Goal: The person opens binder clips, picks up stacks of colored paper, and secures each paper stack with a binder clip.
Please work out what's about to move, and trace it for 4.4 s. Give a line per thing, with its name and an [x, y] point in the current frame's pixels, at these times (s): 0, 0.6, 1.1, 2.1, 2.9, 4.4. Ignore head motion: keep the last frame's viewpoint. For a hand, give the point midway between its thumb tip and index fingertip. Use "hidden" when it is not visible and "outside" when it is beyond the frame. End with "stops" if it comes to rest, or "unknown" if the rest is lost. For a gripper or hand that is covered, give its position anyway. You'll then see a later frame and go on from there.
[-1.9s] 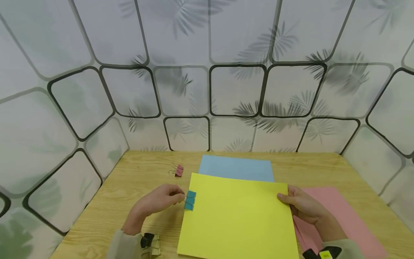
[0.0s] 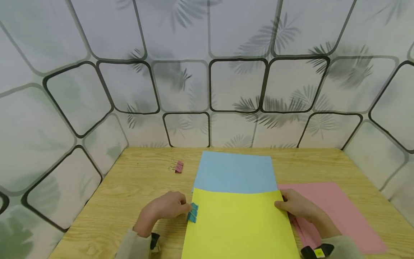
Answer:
left hand: [188, 210] [188, 206] [188, 208] [189, 207] [189, 207] [177, 207]
right hand: [271, 201] [273, 199] [274, 196] [270, 191] stops

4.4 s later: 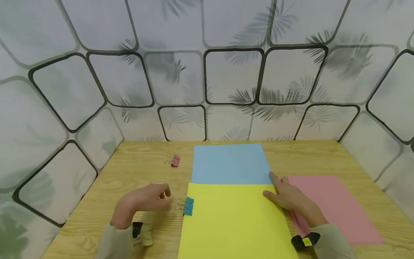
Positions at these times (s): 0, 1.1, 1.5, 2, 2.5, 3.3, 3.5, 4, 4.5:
left hand: [172, 202] [163, 213] [160, 223] [157, 217] [159, 215] [162, 182] [160, 168] [165, 155] [168, 154]

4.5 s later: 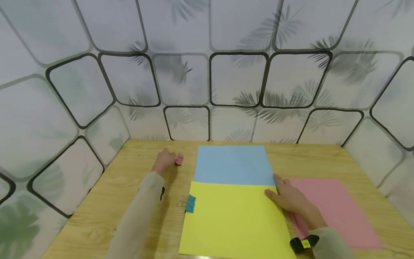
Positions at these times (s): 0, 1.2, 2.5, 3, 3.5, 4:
pink binder clip: [179, 160] [176, 150] [170, 146] stops
right hand: [269, 182] [270, 183] [253, 160] [254, 163] [253, 163] [258, 158]

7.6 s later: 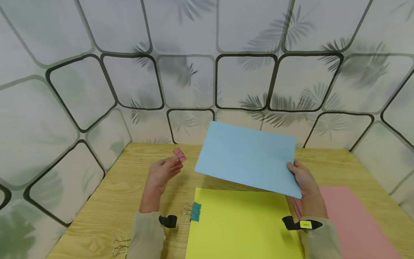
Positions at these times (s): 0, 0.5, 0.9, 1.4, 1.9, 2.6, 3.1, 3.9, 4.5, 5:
light blue paper stack: [250, 158] [247, 161] [246, 164] [246, 166] [245, 168] stops
pink binder clip: [180, 155] [184, 156] [185, 158] [187, 159] [189, 161] [193, 162] [193, 164] [193, 166] [195, 167] [196, 167]
left hand: [176, 157] [177, 156] [180, 157] [182, 159] [184, 160] [187, 162] [186, 163] [188, 165] [190, 165] [191, 165]

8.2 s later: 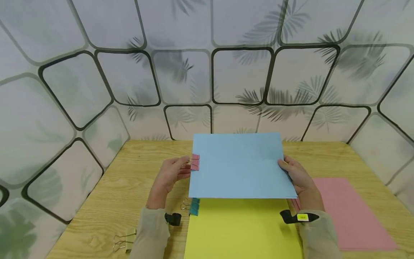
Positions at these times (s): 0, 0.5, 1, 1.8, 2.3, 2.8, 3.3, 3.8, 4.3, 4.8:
light blue paper stack: [240, 165] [240, 164] [240, 164] [240, 166] [241, 166] [241, 165] [240, 163] [240, 162] [237, 161] [235, 156]
pink binder clip: [195, 163] [195, 162] [195, 162] [196, 161] [195, 162] [195, 161] [194, 159] [194, 158] [191, 156] [191, 155]

